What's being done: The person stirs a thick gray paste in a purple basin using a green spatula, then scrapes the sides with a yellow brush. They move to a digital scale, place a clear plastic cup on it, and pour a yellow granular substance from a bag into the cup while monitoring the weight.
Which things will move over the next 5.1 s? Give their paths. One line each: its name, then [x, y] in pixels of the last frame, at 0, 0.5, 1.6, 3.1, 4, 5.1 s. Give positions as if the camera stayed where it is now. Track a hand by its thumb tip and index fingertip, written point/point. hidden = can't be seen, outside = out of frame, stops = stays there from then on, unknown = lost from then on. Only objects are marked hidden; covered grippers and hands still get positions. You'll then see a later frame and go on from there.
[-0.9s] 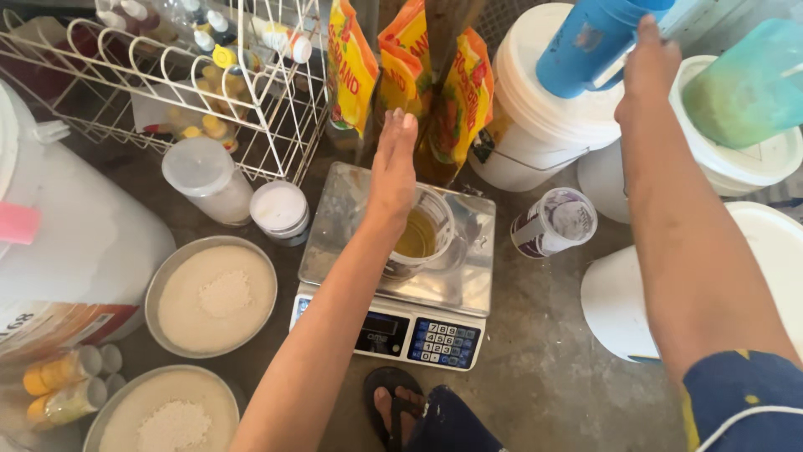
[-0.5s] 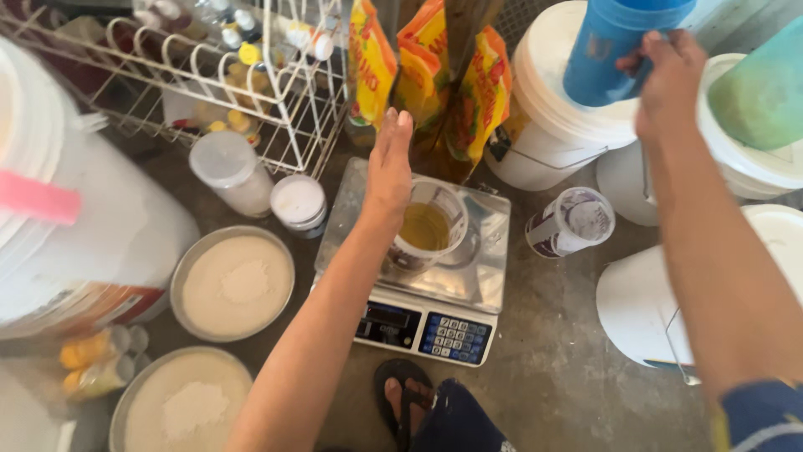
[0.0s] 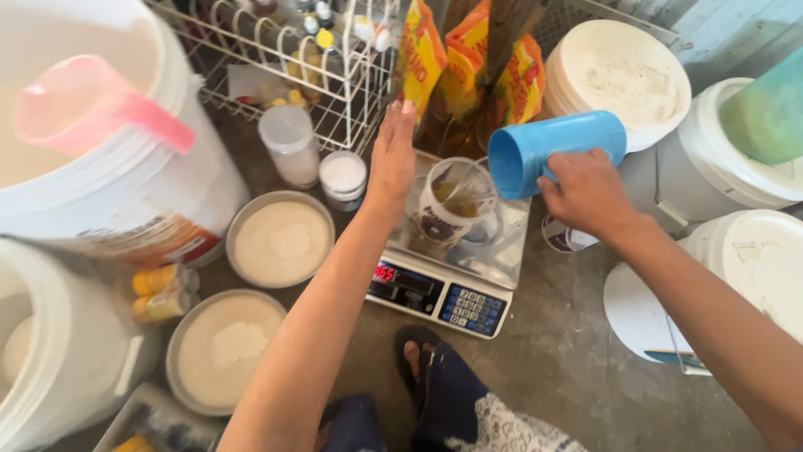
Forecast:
blue plastic pitcher: [556, 151] [560, 135] [713, 76] [716, 68] [639, 178] [532, 190]
white bucket lid: [622, 77] [622, 77] [652, 5] [638, 23] [620, 89] [620, 89]
left hand: [406, 108]/[400, 101] [427, 98]/[413, 91] [616, 37]/[621, 11] [602, 58]/[605, 35] [489, 90]/[472, 68] [414, 123]/[386, 115]
right hand: [541, 182]/[554, 174] [522, 181]/[535, 176] [694, 129]/[693, 124] [772, 111]/[756, 110] [690, 207]/[687, 207] [566, 188]/[578, 186]

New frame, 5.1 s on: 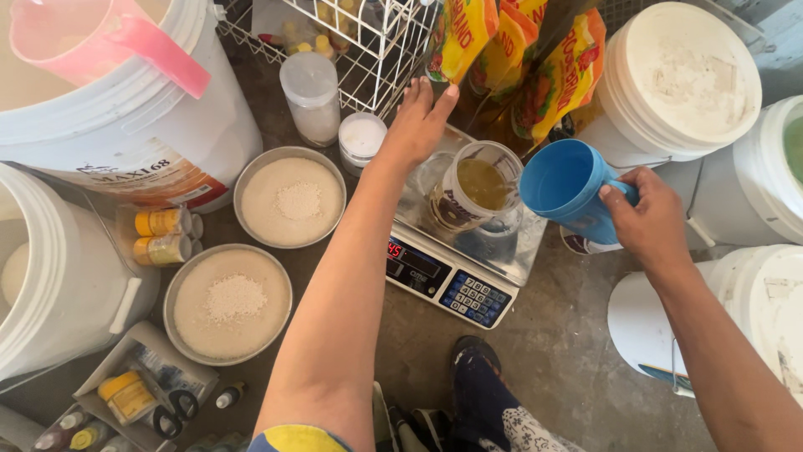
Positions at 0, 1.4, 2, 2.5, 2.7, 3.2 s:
blue plastic pitcher: [571, 188] [757, 51] [726, 82] stops
clear measuring cup of yellow liquid: [476, 188] [476, 188] [473, 195] [595, 260] [580, 284] [564, 297]
left hand: [452, 92]/[421, 77] [574, 105]/[540, 75] [474, 138]/[447, 127] [579, 152]/[561, 151] [548, 146]/[536, 149] [498, 127]/[478, 126]
right hand: [604, 190]/[617, 188] outside [510, 196]/[507, 194] [637, 276]/[635, 276] [613, 302]/[611, 301] [620, 241]/[623, 247]

